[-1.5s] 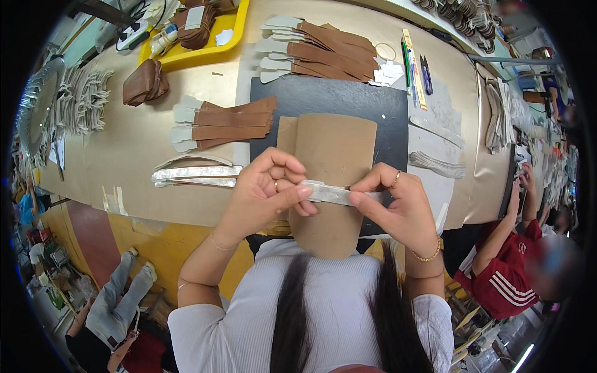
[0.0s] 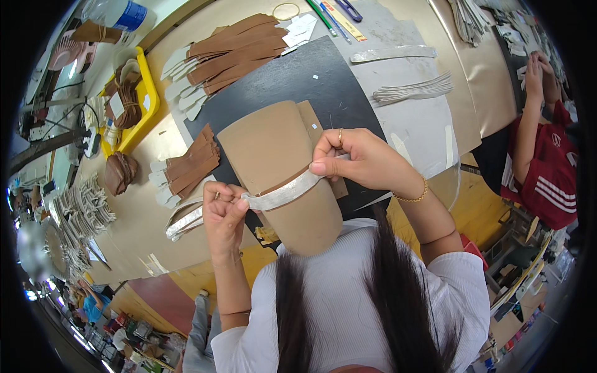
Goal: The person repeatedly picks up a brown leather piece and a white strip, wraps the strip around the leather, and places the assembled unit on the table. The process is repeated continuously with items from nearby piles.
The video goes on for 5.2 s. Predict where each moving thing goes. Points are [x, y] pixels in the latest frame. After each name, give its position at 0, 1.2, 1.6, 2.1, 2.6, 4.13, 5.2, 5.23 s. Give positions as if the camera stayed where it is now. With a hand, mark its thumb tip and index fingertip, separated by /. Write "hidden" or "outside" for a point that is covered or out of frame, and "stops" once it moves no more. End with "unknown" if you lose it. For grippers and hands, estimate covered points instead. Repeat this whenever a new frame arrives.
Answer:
bundle of grey strips: [469, 19] [469, 19] [469, 19] [469, 19] [469, 19] outside hidden hidden
brown leather piece with grey tip: [285, 183] [283, 180] [298, 166] [280, 170] [224, 192] hidden hidden hidden
white strip: [285, 194] [285, 190] [294, 161] [283, 178] [229, 197] hidden hidden hidden
left hand: [244, 201]/[226, 191] [240, 202]/[223, 189] [219, 207]/[200, 197] [246, 192]/[229, 179] [172, 219]/[172, 209] [323, 143]/[316, 120] [285, 101]/[119, 2] [240, 145]/[105, 15]
right hand: [313, 168]/[321, 165] [334, 188]/[321, 164] [260, 267]/[223, 211] [339, 201]/[323, 136] [403, 116]/[362, 95] [440, 5]/outside unknown

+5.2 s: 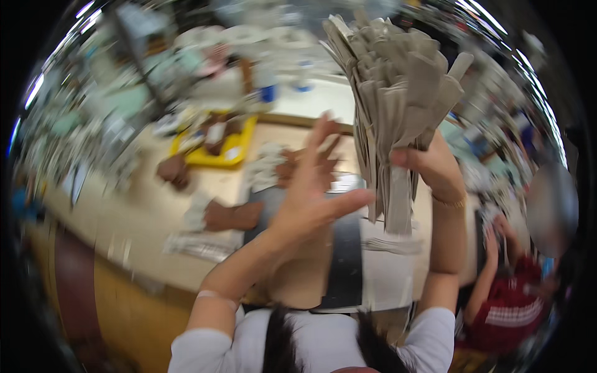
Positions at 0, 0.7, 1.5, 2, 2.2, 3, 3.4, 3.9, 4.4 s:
bundle of grey strips: [396, 112] [152, 259] [124, 210] [125, 217] [138, 211] stops
silver work lamp: [117, 133] [117, 133] [117, 133] [117, 133] [117, 133] [119, 129] [124, 125] [147, 68] [141, 84]
left hand: [370, 198]/[330, 121] [152, 288]/[164, 238] [113, 202]/[122, 195] [120, 208]/[112, 244] [123, 197]/[110, 226] [104, 139]/[113, 135] [99, 106]/[116, 100] [110, 57]/[124, 53] [106, 65]/[128, 59]
right hand: [397, 157]/[398, 102] [189, 269]/[179, 228] [271, 228]/[261, 220] [316, 223]/[301, 208] [325, 224]/[310, 202] [331, 232]/[315, 211] [346, 239]/[331, 219] [339, 243]/[325, 222] [346, 242]/[333, 223]

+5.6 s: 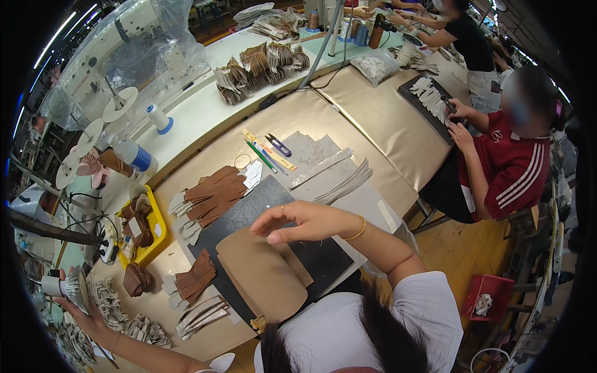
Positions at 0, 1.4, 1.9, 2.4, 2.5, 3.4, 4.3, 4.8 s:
brown leather piece with grey tip: hidden [214, 216] [214, 215] [203, 212] [203, 203] [190, 213] [251, 278] [258, 276]
white strip: [323, 169] [306, 178] [308, 174] [314, 176] [323, 160] [390, 118] [246, 286] [246, 285]
left hand: [55, 296]/[60, 274] [154, 252]/[155, 246] [182, 223]/[176, 224] [173, 217]/[172, 219] [178, 216]/[176, 219] [170, 218]/[169, 220] [216, 282]/[242, 279] [246, 289]/[245, 280]
right hand: [271, 242]/[255, 231] [315, 176]/[312, 171] [314, 178]/[305, 172] [317, 176]/[318, 171] [323, 162]/[326, 158] [416, 98]/[419, 87] [257, 279]/[267, 275] [257, 279]/[267, 275]

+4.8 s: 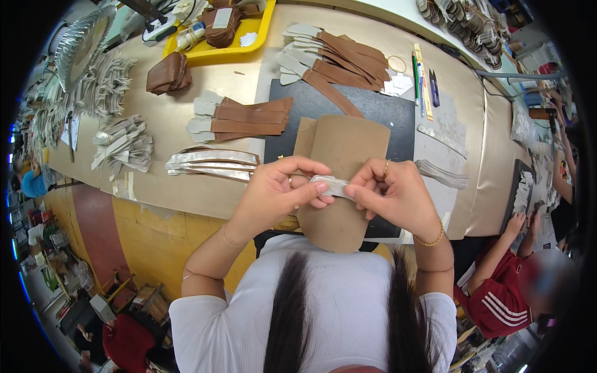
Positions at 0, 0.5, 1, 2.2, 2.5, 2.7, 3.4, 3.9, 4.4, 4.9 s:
brown leather piece with grey tip: [340, 181] [336, 183] [342, 184] [338, 189] [338, 190] [343, 190] [344, 189] [344, 189] [346, 205] [342, 198]
white strip: [336, 187] [336, 189] [343, 191] [335, 196] [332, 198] [334, 198] [328, 197] [326, 195] [324, 197] [334, 194]
left hand: [321, 187]/[325, 174] [323, 189]/[328, 175] [319, 183]/[319, 167] [294, 179]/[290, 161] [293, 178]/[289, 161] [291, 178]/[285, 160] [289, 177]/[283, 157] [287, 176]/[282, 156] [281, 175]/[274, 156] [289, 182]/[280, 162]
right hand: [349, 189]/[358, 193] [349, 191]/[357, 194] [359, 195]/[370, 196] [369, 200]/[376, 202] [366, 199]/[371, 203] [373, 200]/[370, 203] [366, 194]/[361, 194] [363, 192]/[360, 191] [399, 201]/[404, 176] [315, 253]/[326, 193]

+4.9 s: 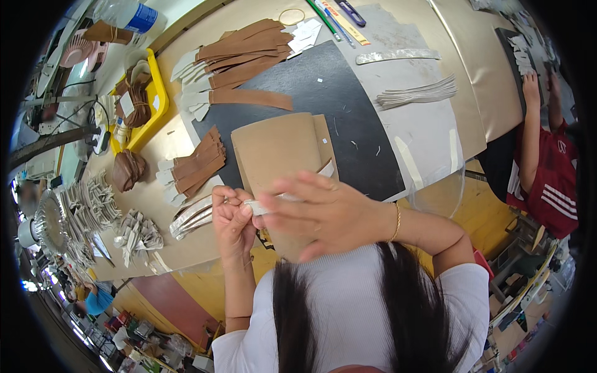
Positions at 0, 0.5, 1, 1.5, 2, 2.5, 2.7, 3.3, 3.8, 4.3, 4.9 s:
brown leather piece with grey tip: [291, 199] [306, 197] [210, 197] hidden hidden hidden hidden hidden hidden hidden hidden
white strip: [291, 194] [302, 192] [213, 203] hidden hidden hidden hidden hidden hidden hidden hidden
brown leather piece with grey tip: [239, 96] [239, 96] [239, 96] [239, 96] [239, 95] [202, 100] [215, 176] [291, 194] [290, 191] [285, 192] [285, 194]
white strip: [397, 55] [397, 55] [392, 55] [387, 54] [385, 51] [387, 54] [385, 52] [384, 54] [385, 56] [384, 52] [424, 40]
left hand: [246, 206]/[231, 192] [259, 205]/[245, 194] [176, 227]/[175, 222] [160, 183]/[153, 177] [201, 94]/[189, 107] [180, 119]/[167, 130] [182, 203]/[158, 204] [253, 200]/[242, 193] stops
right hand: [300, 260]/[268, 207] [350, 219]/[354, 148] [366, 154]/[350, 117] [398, 57]/[388, 43] [393, 55]/[392, 49] [393, 56]/[395, 54] [391, 55]/[389, 49] [391, 56]/[391, 54] [391, 57]/[392, 56] [393, 55]/[391, 51] [426, 46]/[431, 45]

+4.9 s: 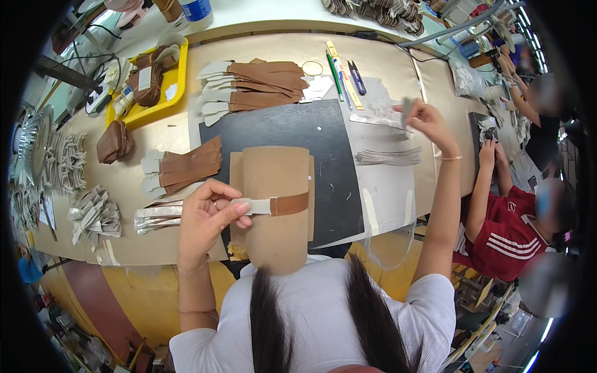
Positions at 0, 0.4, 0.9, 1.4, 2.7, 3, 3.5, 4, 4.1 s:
brown leather piece with grey tip: [278, 205] [284, 201] [266, 195] [266, 197] [275, 197] stops
white strip: [407, 114] [407, 148] [265, 202] [264, 204] [271, 205] [274, 206] [280, 207] [275, 209] [275, 210]
left hand: [243, 204]/[237, 197] [249, 196]/[250, 187] [220, 182]/[251, 191] [242, 202]/[251, 194] [242, 201]/[230, 182] [246, 202]/[229, 184] [238, 211]/[223, 195] [234, 207]/[217, 199] [233, 207]/[216, 199]
right hand: [406, 119]/[411, 119] [410, 137]/[405, 127] [279, 198]/[288, 200] [277, 201]/[286, 201] [290, 205]/[303, 202] [291, 203]/[309, 200] [312, 202]/[318, 199] [303, 196]/[315, 196] [302, 194]/[313, 196]

